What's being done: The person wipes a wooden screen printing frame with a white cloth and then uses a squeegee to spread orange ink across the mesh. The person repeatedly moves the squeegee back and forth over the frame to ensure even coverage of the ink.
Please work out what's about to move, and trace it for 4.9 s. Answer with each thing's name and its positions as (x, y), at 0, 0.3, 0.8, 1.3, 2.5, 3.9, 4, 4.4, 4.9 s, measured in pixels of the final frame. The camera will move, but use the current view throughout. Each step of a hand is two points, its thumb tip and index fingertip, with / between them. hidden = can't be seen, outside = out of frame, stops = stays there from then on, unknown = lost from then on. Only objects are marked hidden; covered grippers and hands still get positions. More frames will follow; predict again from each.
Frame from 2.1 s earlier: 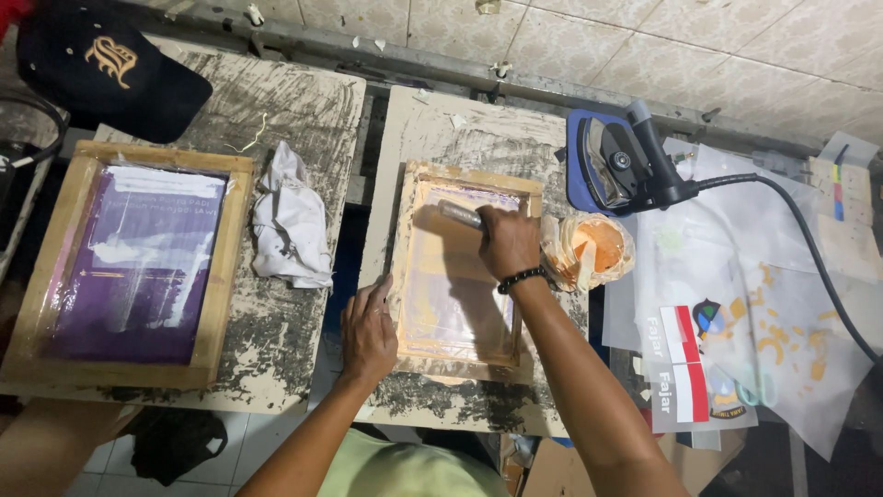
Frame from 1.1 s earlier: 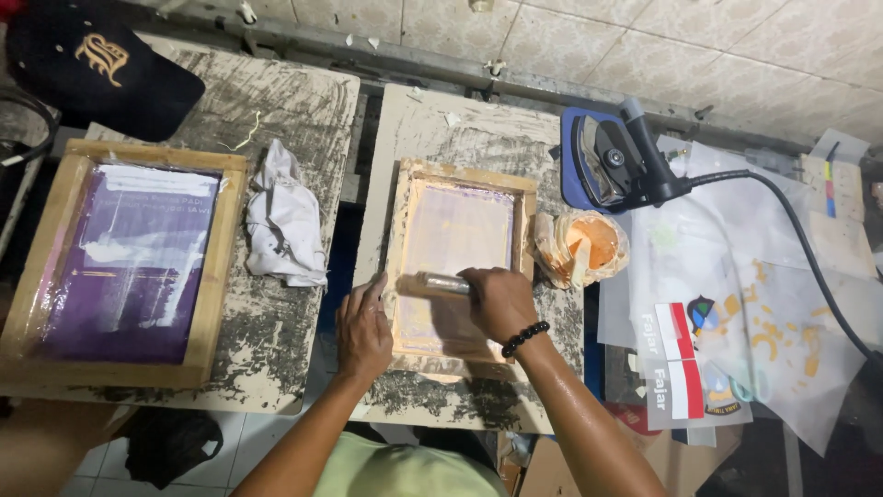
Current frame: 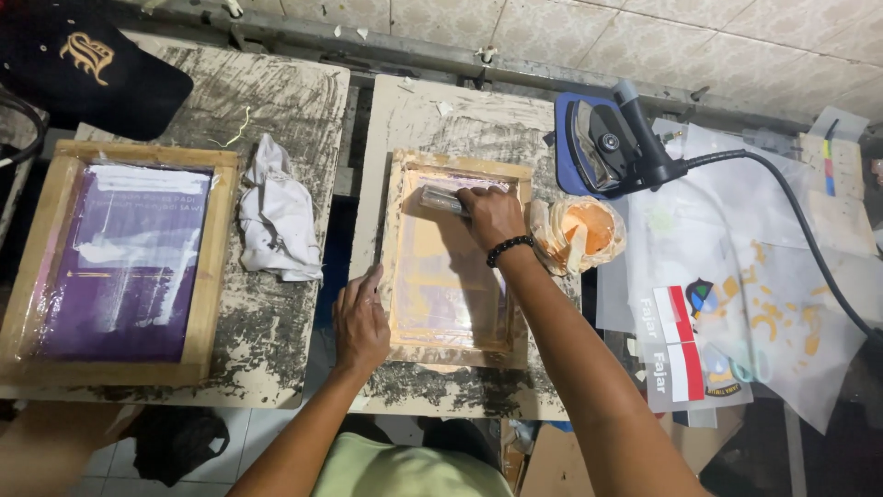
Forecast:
small metal-handled squeegee: (459, 206) (458, 237) (465, 235) (468, 238) (476, 257) (478, 178) (475, 188) (465, 215) (468, 216)
right hand: (467, 218)/(466, 203) (465, 254)/(466, 243) (467, 248)/(468, 232) (471, 252)/(466, 235) (477, 278)/(476, 255) (476, 196)/(476, 179) (473, 199)/(472, 188) (469, 225)/(466, 225) (471, 225)/(473, 221)

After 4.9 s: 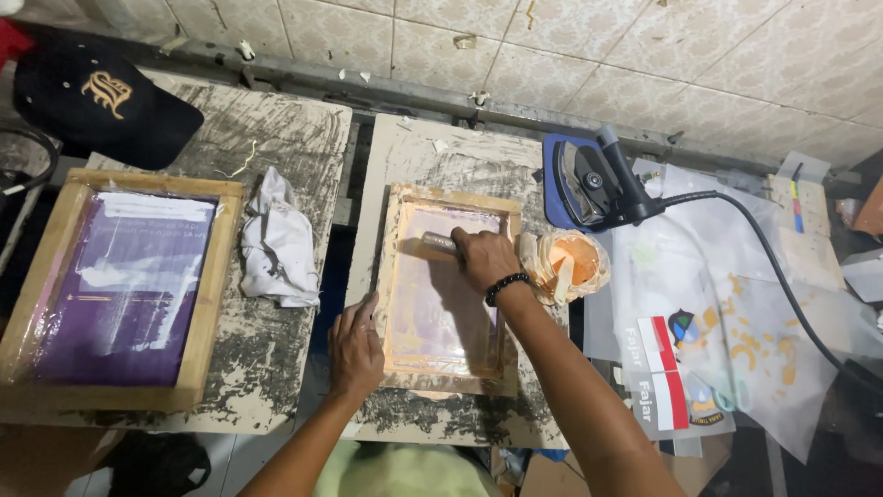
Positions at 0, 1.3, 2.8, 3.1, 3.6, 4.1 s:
small metal-handled squeegee: (459, 248) (436, 304) (458, 260) (452, 306) (450, 220) (442, 326)
right hand: (463, 258)/(465, 254) (443, 309)/(440, 307) (455, 273)/(460, 261) (452, 321)/(456, 308) (445, 235)/(447, 222) (445, 338)/(445, 327)

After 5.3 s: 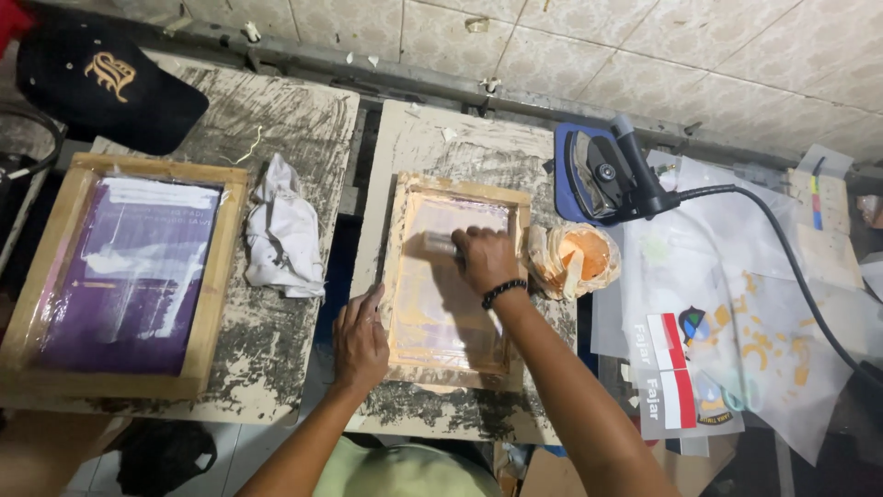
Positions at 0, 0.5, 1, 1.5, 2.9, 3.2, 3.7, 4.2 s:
small metal-handled squeegee: (461, 247) (475, 287) (454, 320) (454, 296) (464, 233) (456, 280) (468, 205) (466, 293)
right hand: (459, 259)/(462, 254) (473, 307)/(478, 291) (444, 333)/(444, 310) (442, 311)/(443, 286) (459, 241)/(460, 237) (451, 279)/(448, 276) (465, 211)/(467, 206) (456, 291)/(462, 290)

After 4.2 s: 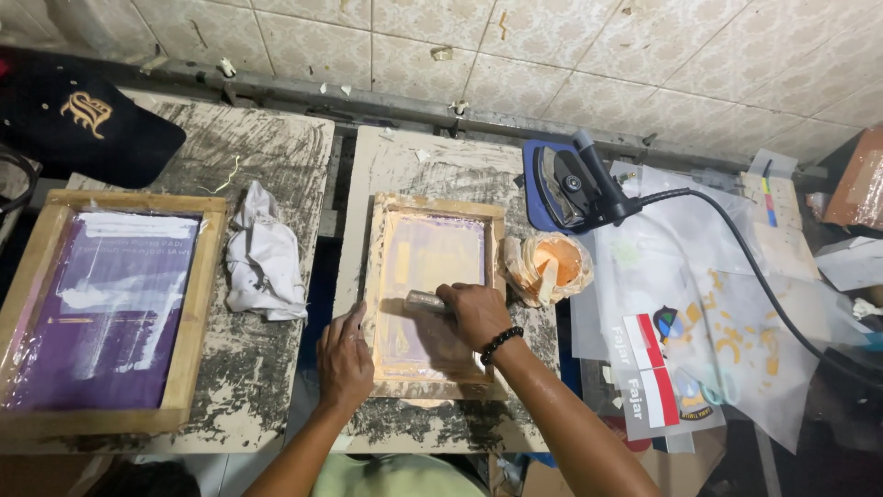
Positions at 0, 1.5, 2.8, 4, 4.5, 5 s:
small metal-handled squeegee: (447, 305) (440, 263) (441, 295) (438, 271) (449, 226) (442, 319)
right hand: (437, 304)/(443, 303) (440, 261)/(435, 260) (440, 285)/(434, 285) (430, 278)/(426, 268) (449, 239)/(446, 233) (448, 327)/(447, 323)

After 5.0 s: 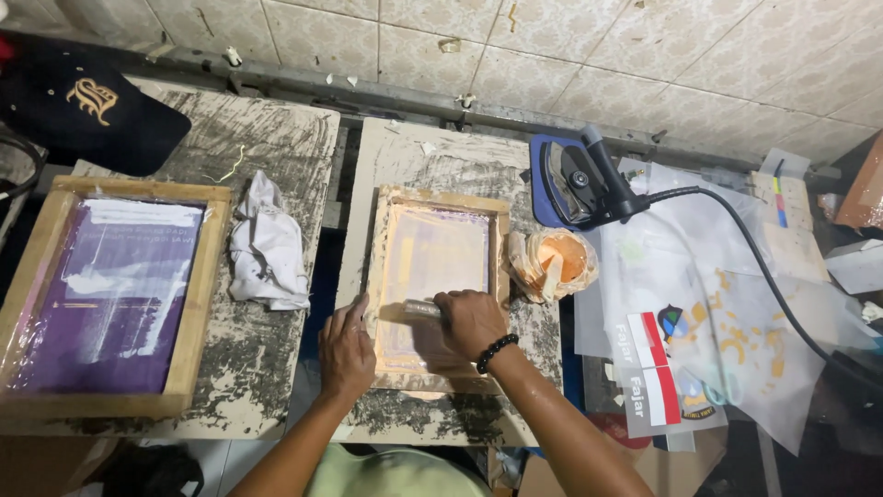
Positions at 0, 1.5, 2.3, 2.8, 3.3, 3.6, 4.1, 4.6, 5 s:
small metal-handled squeegee: (443, 312) (436, 328) (438, 257) (446, 237) (438, 319) (434, 328) (434, 308) (443, 242) (447, 250)
right hand: (448, 320)/(448, 316) (432, 339)/(420, 318) (431, 269)/(422, 237) (440, 249)/(435, 221) (434, 329)/(431, 306) (428, 340)/(423, 315) (430, 318)/(419, 291) (438, 252)/(431, 224) (444, 268)/(440, 244)

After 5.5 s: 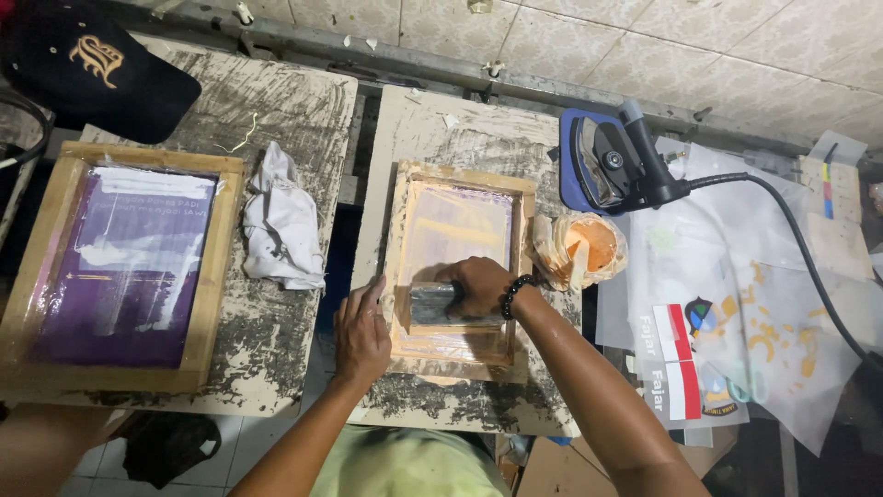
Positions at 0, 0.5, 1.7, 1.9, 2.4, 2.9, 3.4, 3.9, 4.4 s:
small metal-handled squeegee: (454, 304) (456, 271) (461, 224) (453, 257) (465, 207) (470, 235) (450, 220) (473, 252) (463, 262)
right hand: (451, 315)/(442, 292) (448, 283)/(445, 251) (451, 235)/(448, 229) (453, 257)/(449, 255) (462, 221)/(460, 217) (471, 247)/(470, 237) (448, 229)/(447, 227) (471, 262)/(470, 260) (465, 269)/(462, 269)

